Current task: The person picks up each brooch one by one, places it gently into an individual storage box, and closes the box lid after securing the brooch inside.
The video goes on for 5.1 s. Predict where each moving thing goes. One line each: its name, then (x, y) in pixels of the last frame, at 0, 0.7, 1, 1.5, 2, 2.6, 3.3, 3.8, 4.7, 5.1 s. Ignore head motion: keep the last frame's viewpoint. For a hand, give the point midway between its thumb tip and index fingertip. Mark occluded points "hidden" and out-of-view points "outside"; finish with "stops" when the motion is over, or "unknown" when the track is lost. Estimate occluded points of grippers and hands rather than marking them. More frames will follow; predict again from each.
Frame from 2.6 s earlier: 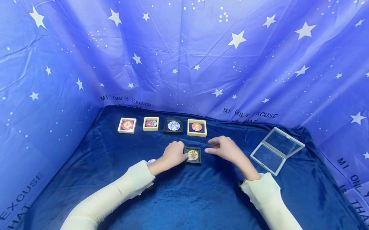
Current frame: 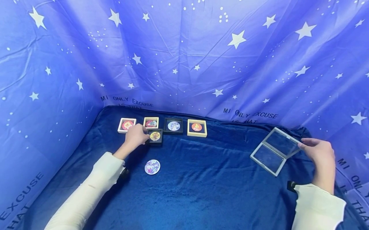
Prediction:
small black box with yellow brooch: (155, 136) (144, 138) stops
gray hinged box with clear panels: (276, 153) (276, 153) (276, 153) (275, 152) (274, 152) (265, 149) (237, 140) (215, 141) (199, 142) (197, 142)
left hand: (151, 137) (141, 136) (140, 138) (140, 138) (139, 138) (139, 138) (140, 138) (140, 138) (140, 134) (150, 134)
right hand: (310, 142) (310, 145) (311, 147) (309, 145) (309, 145) (299, 138) (262, 124) (236, 122) (218, 123) (215, 123)

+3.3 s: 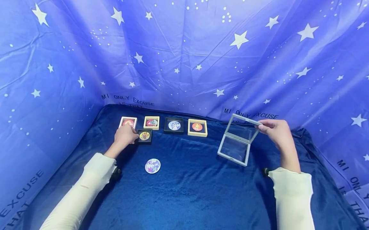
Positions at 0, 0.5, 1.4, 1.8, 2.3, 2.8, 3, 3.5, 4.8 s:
gray hinged box with clear panels: (238, 141) (216, 141) (200, 141) (198, 141) (198, 142) (197, 142) stops
round purple and white brooch: (152, 165) (152, 165) (152, 165) (152, 165) (152, 165) (153, 165) (153, 165) (156, 165) (175, 150)
left hand: (141, 137) (141, 137) (140, 134) (151, 134) (163, 156) (157, 167) (156, 168) (158, 168) (181, 152)
right hand: (263, 125) (237, 122) (219, 123) (216, 123) (216, 124) (216, 124) (217, 124) (216, 124) (211, 123)

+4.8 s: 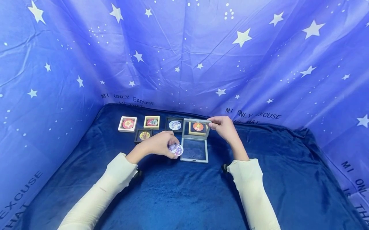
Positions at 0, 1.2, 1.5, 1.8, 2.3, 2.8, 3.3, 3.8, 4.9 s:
round purple and white brooch: (176, 150) (186, 141) (187, 141) (189, 142) (192, 142) (194, 143) (194, 146) stops
left hand: (182, 152) (193, 143) (194, 143) (196, 144) (199, 144) (200, 145) (200, 149) stops

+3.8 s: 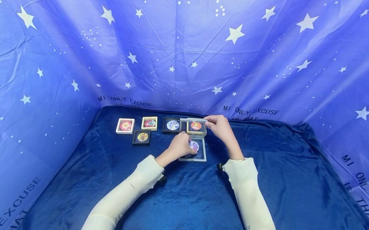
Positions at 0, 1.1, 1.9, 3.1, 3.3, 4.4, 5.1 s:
left hand: (198, 150) (198, 150) (199, 150) (187, 117) (187, 119) (186, 123) (188, 123)

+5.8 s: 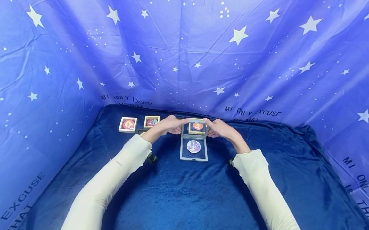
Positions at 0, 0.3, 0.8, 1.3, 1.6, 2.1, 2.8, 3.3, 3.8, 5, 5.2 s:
left hand: (190, 125) (190, 125) (190, 126) (190, 130) (190, 132) (190, 137) (190, 143) (190, 146) (190, 147) stops
right hand: (209, 125) (209, 125) (210, 127) (209, 130) (209, 132) (209, 139) (207, 144) (205, 150) stops

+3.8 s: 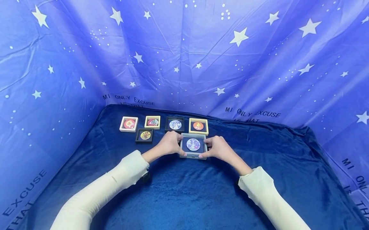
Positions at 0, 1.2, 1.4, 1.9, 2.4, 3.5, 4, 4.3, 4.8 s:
gray hinged box with clear panels: (193, 146) (193, 146) (193, 146) (193, 146) (193, 146) (193, 146) (192, 147) (186, 147) (173, 145)
round purple and white brooch: (193, 144) (193, 144) (193, 144) (193, 144) (193, 144) (193, 145) (192, 146) (186, 145) (172, 144)
left hand: (190, 147) (190, 149) (190, 149) (190, 149) (190, 150) (187, 147) (183, 145) (176, 145) (163, 144)

